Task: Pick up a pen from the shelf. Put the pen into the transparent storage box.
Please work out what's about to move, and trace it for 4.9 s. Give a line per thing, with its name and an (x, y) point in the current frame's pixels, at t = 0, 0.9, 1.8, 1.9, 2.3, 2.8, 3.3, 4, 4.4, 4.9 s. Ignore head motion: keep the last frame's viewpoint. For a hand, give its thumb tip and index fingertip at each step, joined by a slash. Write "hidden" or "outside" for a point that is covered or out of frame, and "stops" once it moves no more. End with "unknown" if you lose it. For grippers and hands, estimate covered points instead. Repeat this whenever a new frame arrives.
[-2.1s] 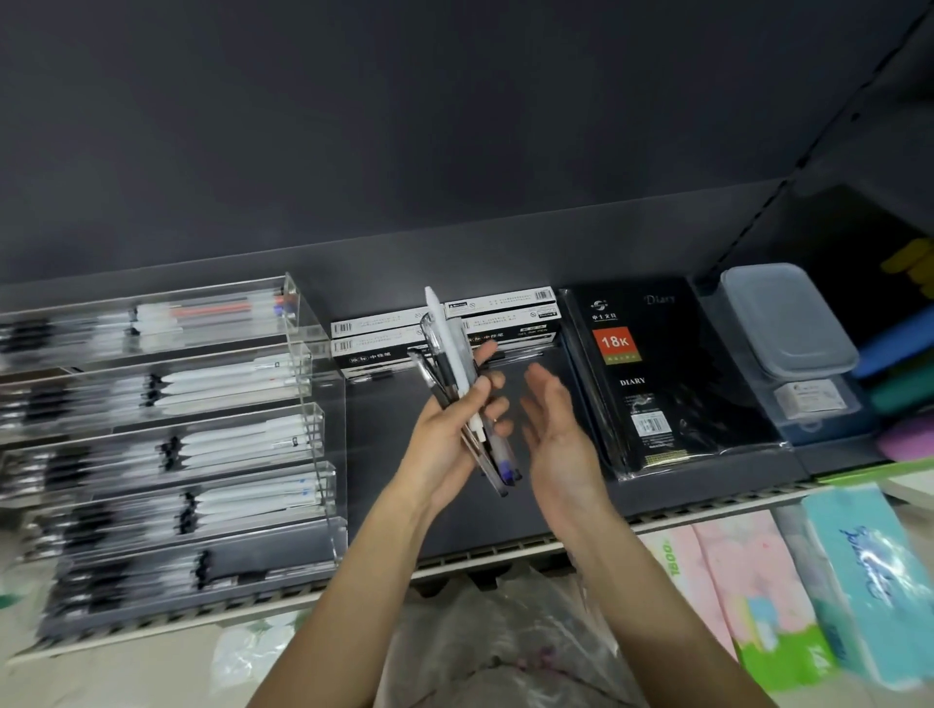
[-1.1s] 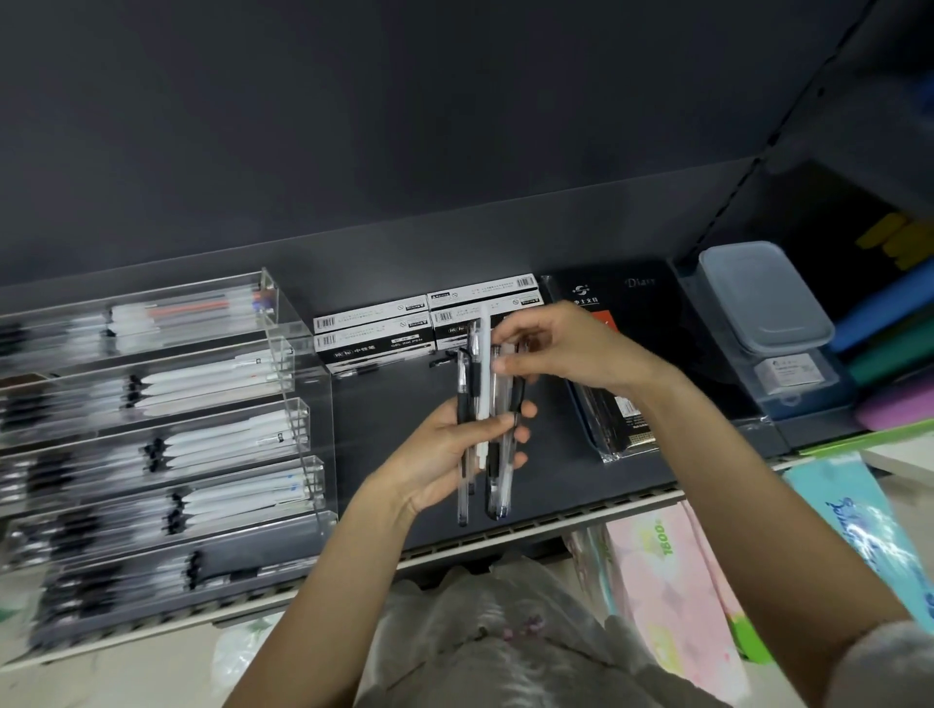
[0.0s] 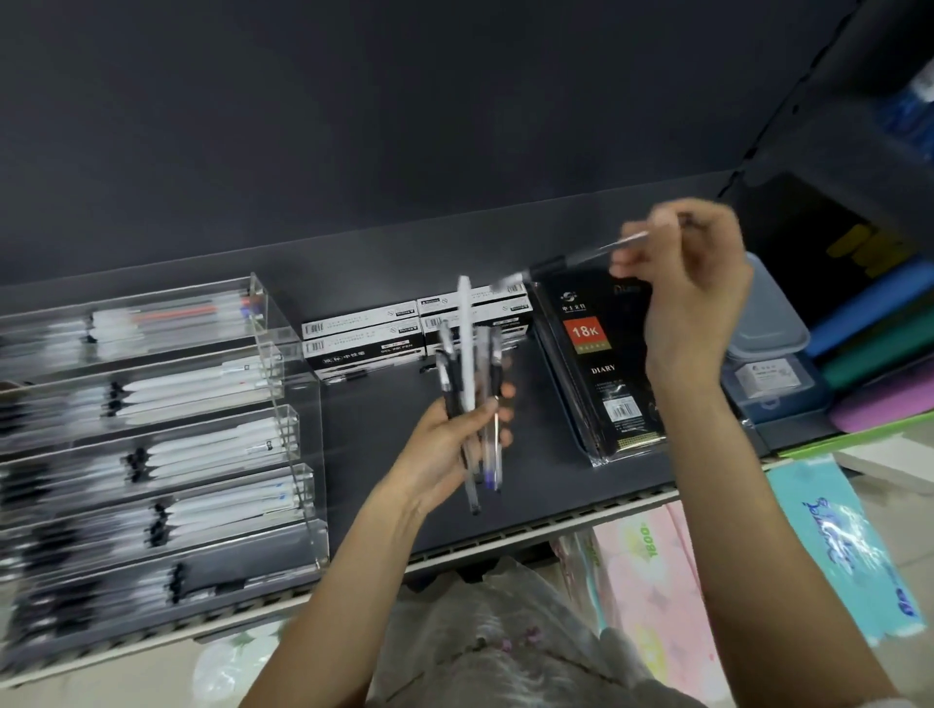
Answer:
bunch of black and white pens: (470, 394) (459, 382) (440, 395) (438, 400) (391, 397) (412, 394) (403, 379) (340, 427) (152, 530) outside
translucent pen with blue end: (486, 409) hidden hidden hidden hidden (428, 399) (416, 388) (359, 452) (168, 553) outside
left hand: (502, 405)/(514, 371) (478, 391)/(495, 375) (462, 386)/(477, 368) (460, 386)/(475, 370) (413, 380)/(406, 357) (421, 361)/(404, 344) (404, 360)/(393, 339) (354, 415)/(327, 388) (169, 507)/(189, 465) (3, 605)/(36, 578)
right hand: (648, 219)/(649, 219) (482, 312)/(480, 284) (474, 442)/(492, 419) (475, 437)/(491, 419) (455, 443)/(474, 445) (484, 431)/(490, 421) (617, 390)/(610, 369) (423, 417)/(410, 406) (247, 513)/(238, 505) (62, 635)/(80, 607)

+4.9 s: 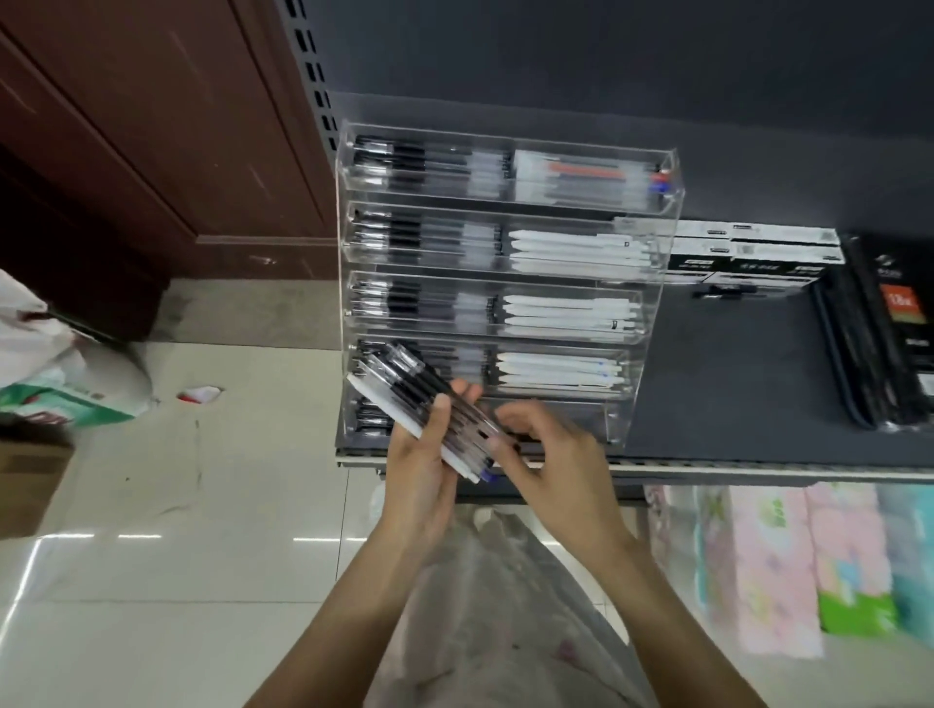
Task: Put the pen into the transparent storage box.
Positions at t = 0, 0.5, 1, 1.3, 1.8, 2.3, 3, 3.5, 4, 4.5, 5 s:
bunch of black and white pens: (428, 410) (387, 454) (407, 456) (420, 450) (418, 449) (430, 456) (417, 456) (414, 459) (430, 450) (443, 460) (471, 463)
translucent pen with blue end: (430, 428) (393, 467) (413, 471) (428, 464) (425, 460) (435, 467) (426, 459) (423, 463) (442, 455) (456, 459) (485, 465)
clear pen with black grip: (455, 401) (547, 417) (543, 431) (544, 433) (545, 439) (545, 439) (545, 439) (545, 439) (545, 439) (545, 439) hidden
clear pen with black grip: hidden hidden hidden (436, 430) (567, 416) (542, 422) (546, 427) (546, 427) (546, 427) (546, 427) hidden
clear pen with black grip: hidden hidden hidden hidden hidden (439, 438) (549, 412) (537, 417) (544, 419) (550, 421) hidden
clear pen with black grip: hidden hidden hidden hidden hidden hidden (417, 440) (411, 445) (433, 437) (561, 411) (551, 415)
left hand: (446, 395)/(459, 381) (400, 432)/(396, 405) (424, 436)/(419, 406) (440, 428)/(440, 398) (438, 426)/(434, 389) (451, 432)/(446, 394) (432, 428)/(432, 402) (408, 423)/(429, 407) (436, 413)/(454, 384) (445, 417)/(472, 395) (498, 430)/(521, 412)
right hand: (493, 434)/(496, 416) (615, 439)/(603, 431) (618, 430)/(589, 433) (470, 466)/(474, 448) (621, 419)/(623, 431) (581, 434)/(574, 441) (632, 449)/(605, 437) (622, 432)/(591, 429) (477, 475)/(480, 459) (623, 419)/(623, 415) (631, 440)/(601, 435)

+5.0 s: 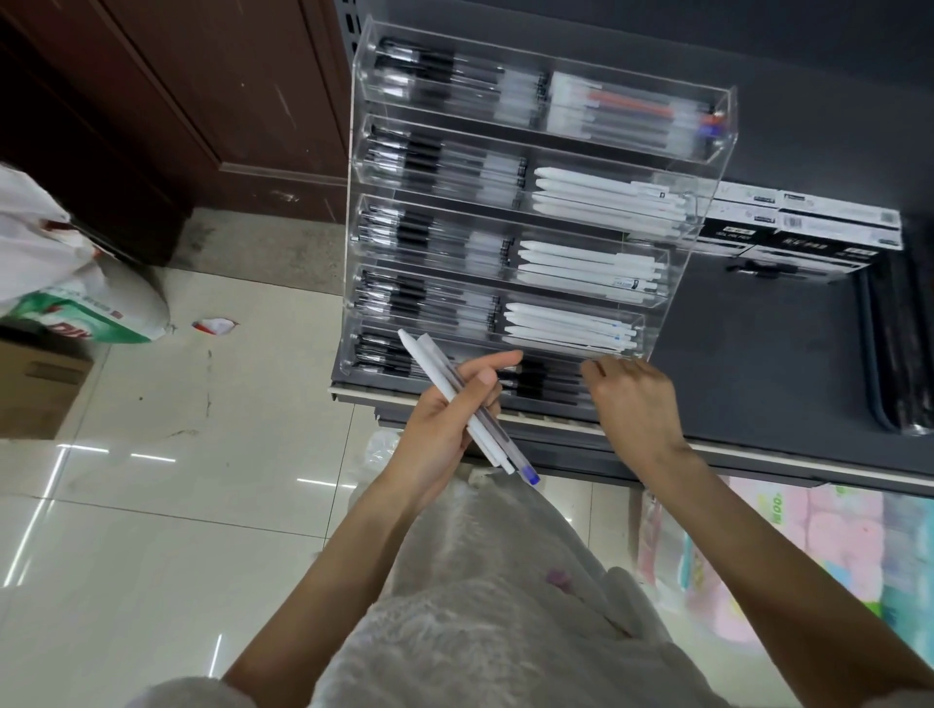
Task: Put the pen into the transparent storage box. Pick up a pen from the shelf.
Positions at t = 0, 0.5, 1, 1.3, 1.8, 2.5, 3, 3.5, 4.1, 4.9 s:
bunch of black and white pens: (463, 404) (457, 376) (444, 310) (460, 273) (470, 268) (571, 319) stops
translucent pen with blue end: (477, 409) (474, 379) (610, 241) (641, 75) (625, 90) (639, 94) stops
bunch of clear black-capped pens: (778, 272) (778, 272) (778, 272) (778, 272) (778, 272) (778, 272) (778, 272) (778, 272) (753, 283) (756, 308)
left hand: (494, 373)/(522, 358) (496, 346)/(517, 342) (468, 268)/(469, 293) (486, 227)/(476, 269) (495, 228)/(494, 258) (506, 284)/(517, 286) (520, 338)/(534, 315) (750, 371)/(764, 337) (697, 280)/(683, 250) (743, 311)/(735, 284)
right hand: (634, 407)/(603, 399) (516, 400)/(509, 387) (670, 267)/(652, 253) (707, 87)/(690, 72) (693, 94)/(682, 61) (639, 342)/(638, 326) (622, 351)/(615, 341) (803, 366)/(818, 327) (792, 301)/(786, 279) (766, 334)/(781, 324)

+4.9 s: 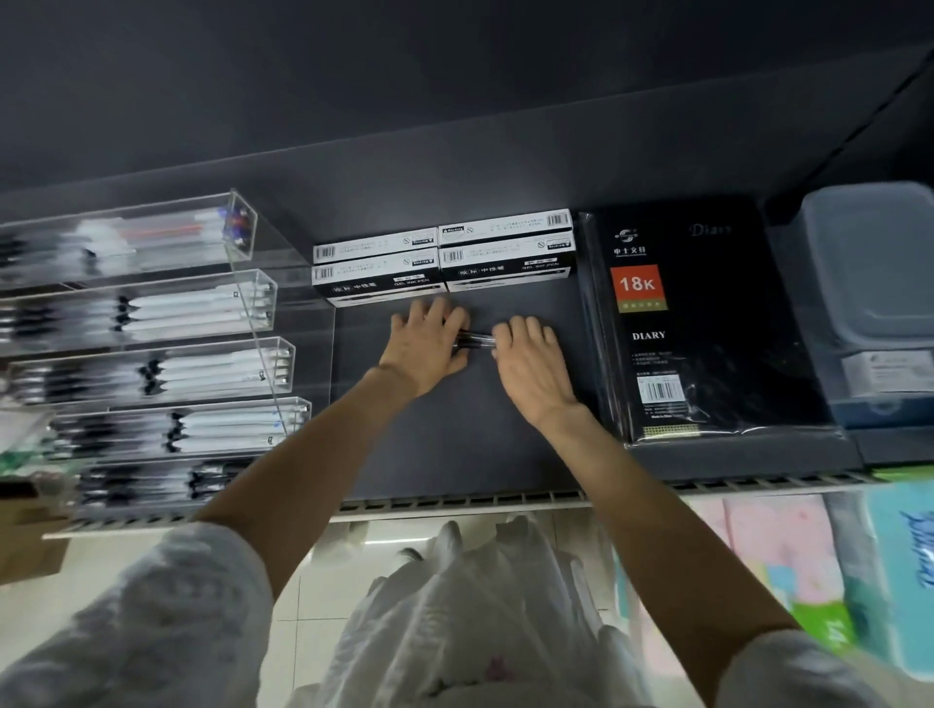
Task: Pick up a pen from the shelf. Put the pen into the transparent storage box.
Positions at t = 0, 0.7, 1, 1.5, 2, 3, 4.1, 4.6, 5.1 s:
bunch of clear black-capped pens: (477, 340) (359, 408) (225, 437) (17, 570) outside outside outside stops
clear pen with black grip: hidden (367, 371) (263, 417) (70, 548) (93, 503) (134, 493) stops
left hand: (463, 347)/(456, 320) (380, 396)/(387, 370) (241, 416)/(250, 385) (65, 542)/(84, 539) (31, 551)/(44, 541) (34, 538)/(40, 538) (101, 522)/(125, 474) (56, 475)/(68, 433) (17, 466)/(44, 429)
right hand: (504, 361)/(506, 350) (400, 429)/(373, 440) (305, 459)/(297, 480) (114, 562)/(119, 567) (139, 502)/(141, 494) (150, 500)/(142, 493) (122, 435)/(128, 424) (162, 446)/(129, 426) (89, 441)/(100, 420)

